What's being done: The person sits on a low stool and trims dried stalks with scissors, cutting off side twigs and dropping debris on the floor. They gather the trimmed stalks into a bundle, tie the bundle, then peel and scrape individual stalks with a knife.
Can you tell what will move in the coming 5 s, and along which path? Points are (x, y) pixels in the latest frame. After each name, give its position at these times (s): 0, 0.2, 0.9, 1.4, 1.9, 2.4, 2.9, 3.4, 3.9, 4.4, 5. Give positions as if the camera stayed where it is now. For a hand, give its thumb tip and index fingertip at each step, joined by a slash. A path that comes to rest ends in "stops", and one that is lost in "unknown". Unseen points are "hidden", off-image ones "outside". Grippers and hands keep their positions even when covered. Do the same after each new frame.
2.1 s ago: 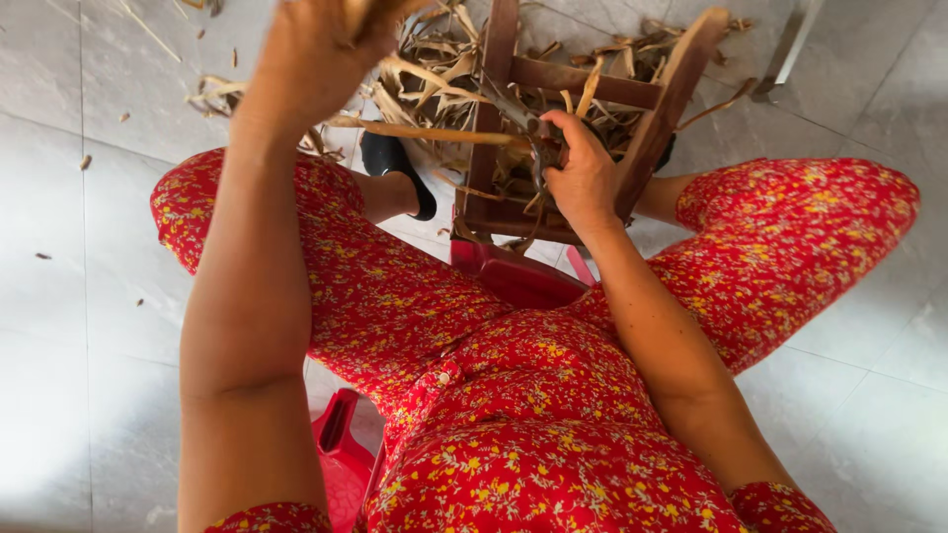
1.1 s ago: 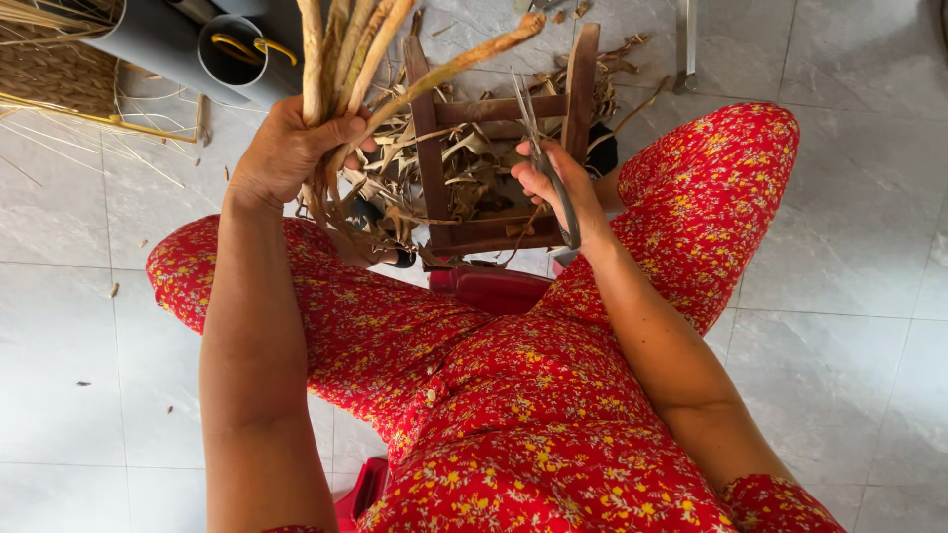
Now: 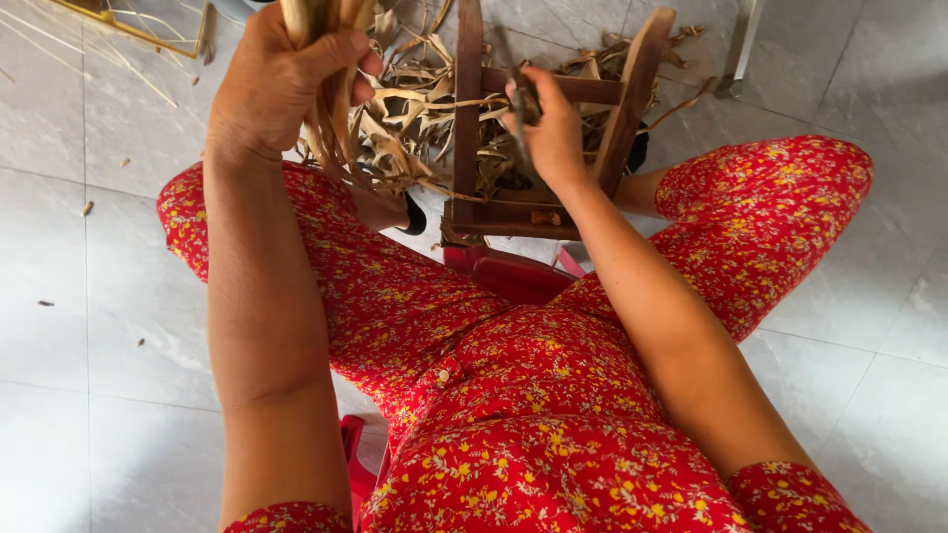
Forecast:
grey-handled metal scissors: (517, 107) (461, 95) (499, 101) (478, 184) (581, 121) (615, 107) (635, 108) (574, 121) (380, 205) (590, 115) (676, 37)
bundle of dried stalks: (329, 59) (269, 77) (329, 68) (368, 23) (401, 27) (444, 46) (389, 48) (188, 74) (169, 73) (319, 42) (412, 43)
left hand: (360, 35)/(362, 29) (297, 3)/(292, 16) (359, 48)/(357, 48) outside (427, 37)/(434, 24) (461, 104)/(469, 55) (416, 68)/(413, 31) outside/(136, 33) outside/(142, 36) (346, 27)/(347, 45) (421, 56)/(409, 51)
right hand: (505, 117)/(518, 77) (481, 125)/(473, 80) (476, 114)/(490, 90) (455, 195)/(463, 161) (546, 135)/(562, 94) (589, 120)/(591, 88) (607, 116)/(601, 111) (551, 136)/(550, 121) (398, 227)/(387, 186) (583, 137)/(581, 104) (664, 67)/(667, 37)

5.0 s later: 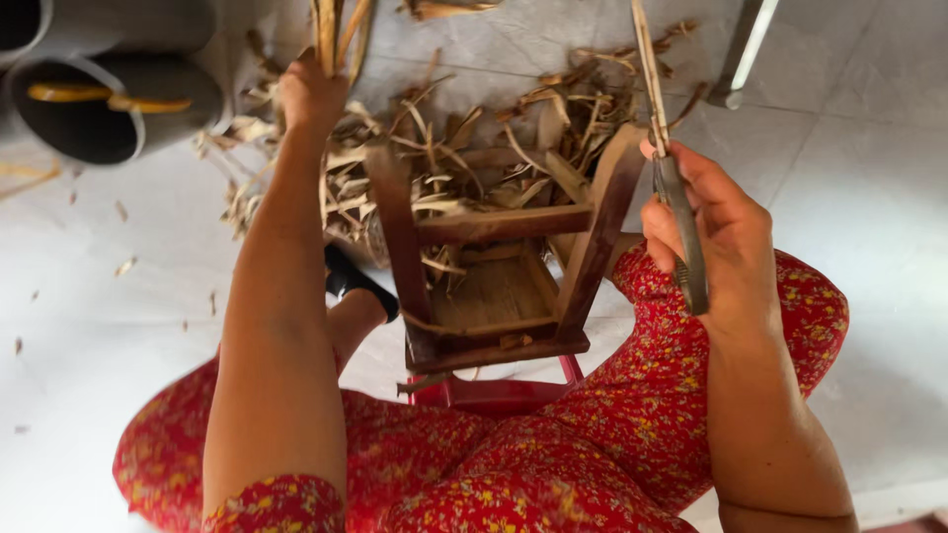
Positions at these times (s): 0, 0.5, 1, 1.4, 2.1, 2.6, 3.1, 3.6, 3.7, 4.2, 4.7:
grey-handled metal scissors: (665, 163) (715, 177) (807, 240) (781, 243) (609, 291) (610, 264) (635, 156) (546, 191) (543, 189) (677, 184) (436, 382)
bundle of dried stalks: (326, 52) (331, 84) (269, 25) (155, 258) (376, 237) (438, 252) (396, 243) (249, 243) (219, 252) (238, 291) (283, 354)
single brown dried stalk: (686, 111) (686, 111) (686, 111) (686, 111) (686, 111) (686, 111) (686, 111) (686, 111) (599, 159) (659, 165) (307, 407)
left hand: (341, 67)/(325, 61) (338, 108)/(311, 78) (312, 50)/(306, 36) (181, 235)/(178, 218) (428, 269)/(432, 247) (455, 291)/(463, 268) (436, 274)/(435, 254) (332, 258)/(326, 230) (304, 254)/(294, 228) (284, 265)/(276, 257) (320, 362)/(340, 317)
right hand: (650, 212)/(653, 151) (697, 206)/(700, 155) (842, 191)/(809, 207) (849, 208)/(814, 220) (580, 332)/(609, 260) (589, 286)/(599, 239) (614, 159)/(634, 137) (539, 193)/(550, 176) (535, 192)/(552, 177) (654, 184)/(683, 163) (443, 403)/(448, 370)

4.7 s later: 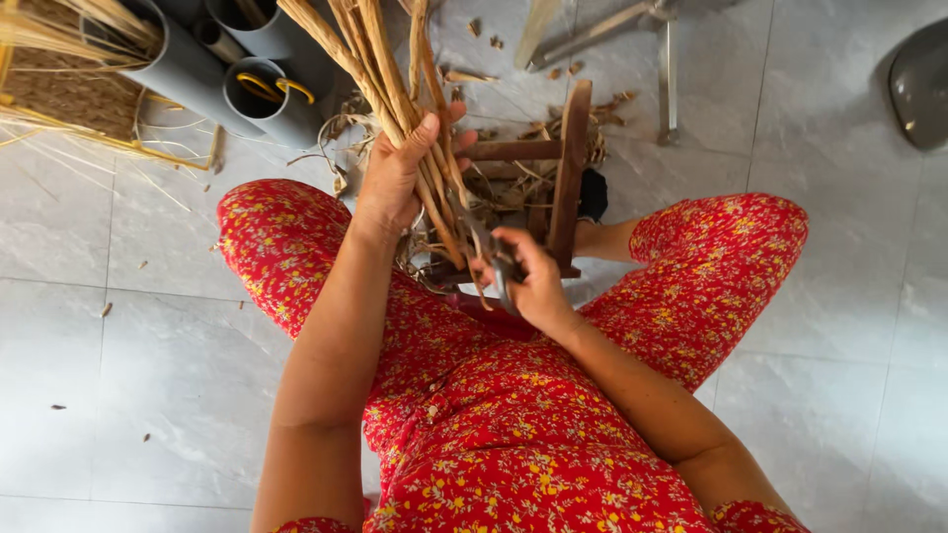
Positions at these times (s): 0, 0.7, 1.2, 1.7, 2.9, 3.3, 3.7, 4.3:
grey-handled metal scissors: (484, 244) (500, 234) (566, 161) (678, 111) (653, 178) (622, 209) (590, 215) (577, 216)
bundle of dried stalks: (407, 126) (387, 118) (419, 132) (258, 112) (283, 132) (298, 150) (269, 184) (262, 190)
single brown dried stalk: (432, 89) (428, 84) (499, 106) (542, 68) hidden hidden hidden hidden
left hand: (429, 124)/(440, 115) (428, 131)/(422, 122) (456, 165)/(451, 157) (298, 94)/(298, 95) (272, 107)/(288, 105) (283, 122)/(299, 118) (213, 156)/(239, 160) (204, 166)/(233, 169)
right hand: (488, 270)/(494, 231) (500, 272)/(500, 233) (554, 190)/(556, 152) (689, 91)/(669, 104) (647, 174)/(634, 183) (622, 178)/(612, 198) (587, 182)/(578, 209) (568, 183)/(556, 195)

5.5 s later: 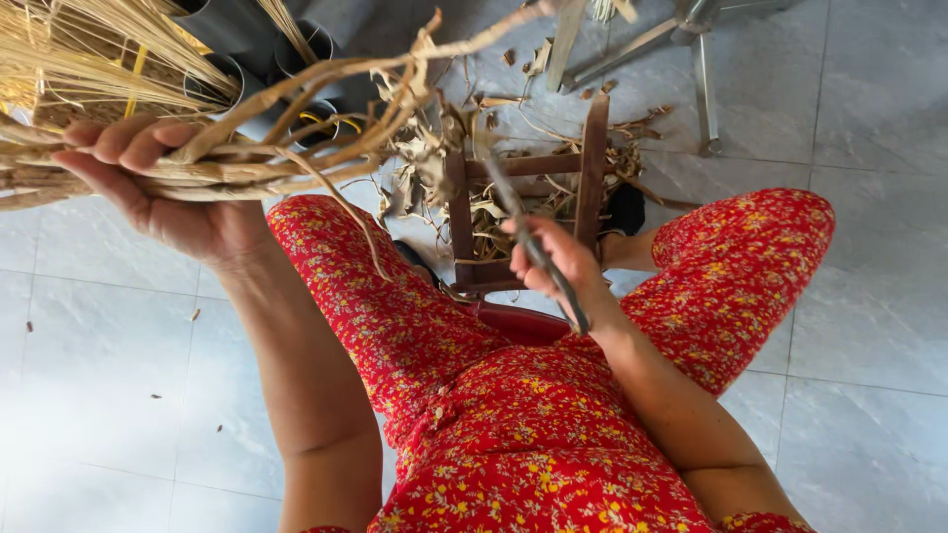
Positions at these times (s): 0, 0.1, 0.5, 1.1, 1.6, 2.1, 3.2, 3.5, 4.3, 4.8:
grey-handled metal scissors: (526, 237) (519, 251) (533, 249) (567, 248) (574, 220) (540, 234) (532, 248) (539, 253) (540, 242) (511, 267)
bundle of dried stalks: (163, 163) (179, 165) (255, 165) (291, 171) (318, 178) (305, 179) (316, 173) (317, 170) stops
left hand: (64, 167)/(86, 155) (87, 167)/(110, 156) (175, 156)/(211, 153) (218, 161)/(252, 162) (255, 162)/(280, 159) (222, 162)/(239, 156) (255, 161)/(272, 150) (255, 160)/(274, 149) (263, 155)/(278, 142) (259, 151)/(272, 141)
right hand: (532, 258)/(514, 220) (527, 284)/(502, 235) (540, 293)/(515, 242) (539, 278)/(551, 218) (558, 246)/(551, 209) (544, 266)/(520, 230) (553, 272)/(499, 257) (530, 278)/(512, 244) (520, 280)/(516, 241) (522, 293)/(487, 268)

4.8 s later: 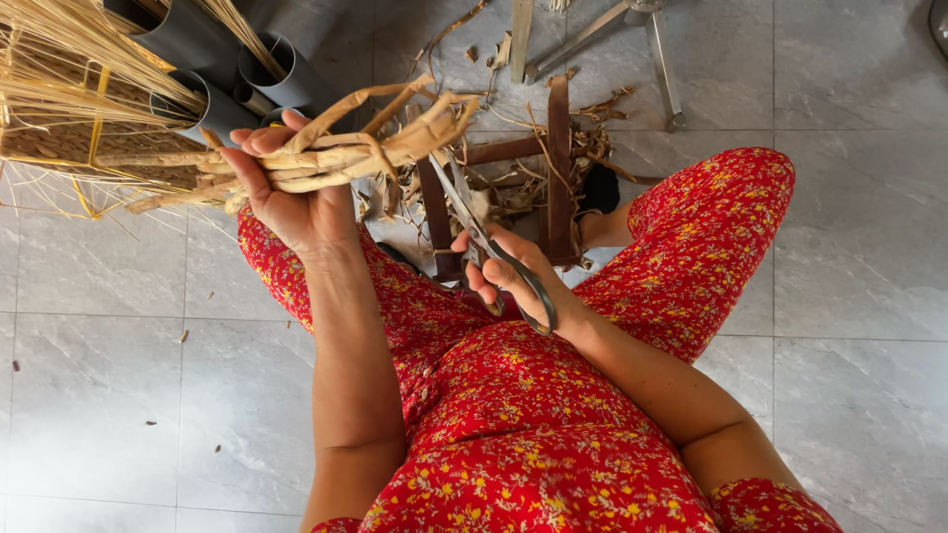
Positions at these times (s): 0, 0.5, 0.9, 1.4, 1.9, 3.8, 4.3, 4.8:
grey-handled metal scissors: (481, 241) (484, 238) (492, 219) (520, 187) (466, 214) (527, 290) (483, 277) (523, 186)
bundle of dried stalks: (289, 166) (301, 171) (300, 181) (303, 176) (304, 173) (331, 207) (369, 182) (408, 157)
left hand: (222, 152)/(232, 140) (223, 162)/(250, 161) (213, 164)/(237, 162) (217, 168)/(230, 156) (231, 157)/(243, 144) (290, 169)/(289, 187) unknown
right hand: (493, 263)/(459, 248) (488, 264)/(464, 252) (505, 223)/(460, 215) (523, 206)/(491, 209) (466, 216)/(441, 220) (527, 311)/(530, 281) (499, 293)/(487, 269) (510, 204)/(510, 173)

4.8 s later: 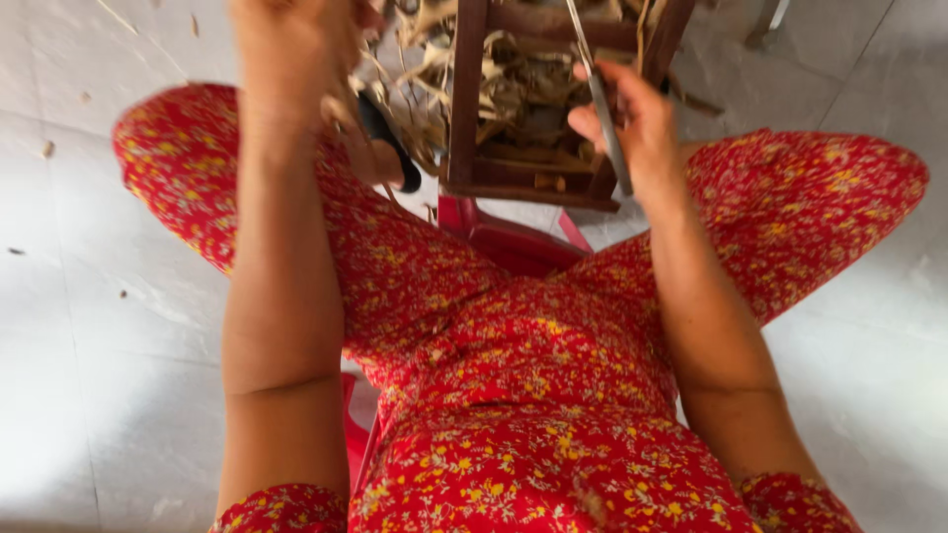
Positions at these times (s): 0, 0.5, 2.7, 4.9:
grey-handled metal scissors: (597, 92) outside hidden hidden
right hand: (571, 113)/(584, 64) (669, 36)/outside unknown

